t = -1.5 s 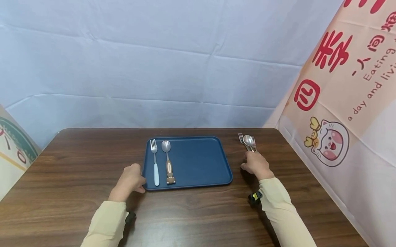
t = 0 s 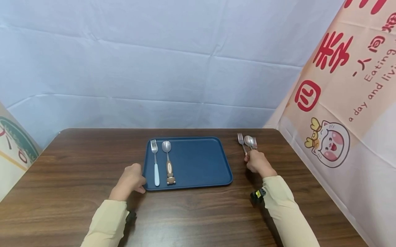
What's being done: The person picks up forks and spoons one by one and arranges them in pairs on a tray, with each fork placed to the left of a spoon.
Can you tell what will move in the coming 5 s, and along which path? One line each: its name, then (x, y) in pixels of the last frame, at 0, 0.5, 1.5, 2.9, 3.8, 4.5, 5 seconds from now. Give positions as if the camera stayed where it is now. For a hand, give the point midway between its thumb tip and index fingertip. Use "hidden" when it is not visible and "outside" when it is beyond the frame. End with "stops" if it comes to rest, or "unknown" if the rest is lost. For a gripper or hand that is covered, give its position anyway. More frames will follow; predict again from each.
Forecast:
pink-handled fork: (246, 153) (246, 154) (230, 153) (204, 158) (194, 160) (188, 159) (186, 160)
right hand: (253, 163) (252, 163) (235, 161) (210, 168) (198, 171) (192, 173) (190, 174)

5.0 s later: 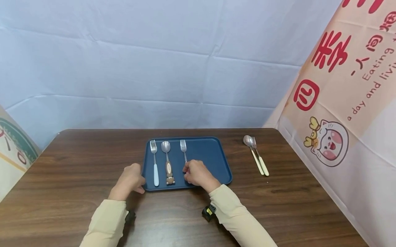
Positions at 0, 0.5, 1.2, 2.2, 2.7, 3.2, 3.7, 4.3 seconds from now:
right hand: (190, 174) (189, 173) (185, 175) (195, 169) (211, 164) (222, 162) (236, 164) (249, 168)

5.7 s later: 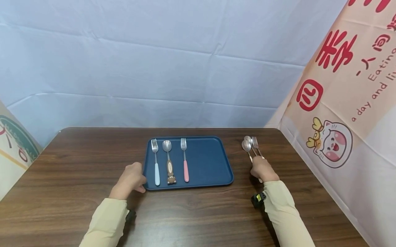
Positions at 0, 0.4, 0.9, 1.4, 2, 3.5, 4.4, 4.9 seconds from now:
spoon with slim cream handle: (252, 159) (251, 161) (252, 161) (253, 157) (251, 157) (220, 156) (205, 158) (198, 159)
right hand: (260, 170) (259, 172) (262, 171) (264, 166) (264, 165) (232, 166) (214, 170) (207, 171)

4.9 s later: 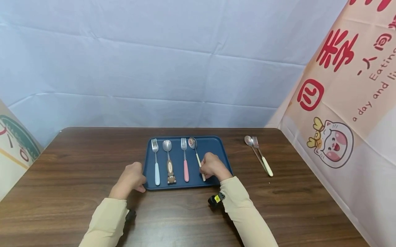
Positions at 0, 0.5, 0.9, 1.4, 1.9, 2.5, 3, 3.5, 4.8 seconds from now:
right hand: (208, 171) (207, 170) (205, 171) (205, 171) (203, 171) (202, 171) (208, 170) (220, 168) (248, 165)

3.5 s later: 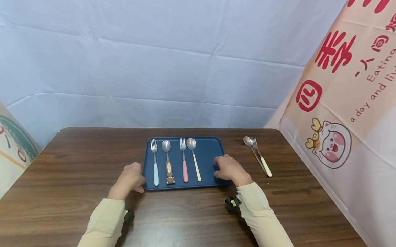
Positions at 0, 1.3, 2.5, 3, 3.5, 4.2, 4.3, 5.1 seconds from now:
pale-yellow-handled fork: (262, 157) (262, 157) (261, 157) (262, 158) (263, 154) (257, 155) (255, 155) (242, 157)
right hand: (219, 168) (247, 166) (267, 171) (270, 170) (272, 166) (264, 168) (262, 169) (246, 170)

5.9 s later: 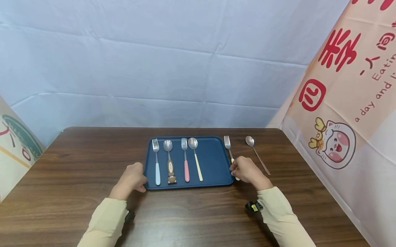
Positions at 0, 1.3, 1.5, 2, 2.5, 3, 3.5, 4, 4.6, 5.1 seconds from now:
pale-yellow-handled fork: (232, 158) (216, 160) (214, 159) stops
right hand: (236, 172) (220, 173) (218, 173) (215, 173) (215, 173) (214, 173) (214, 172) (213, 173) (214, 172) (221, 171)

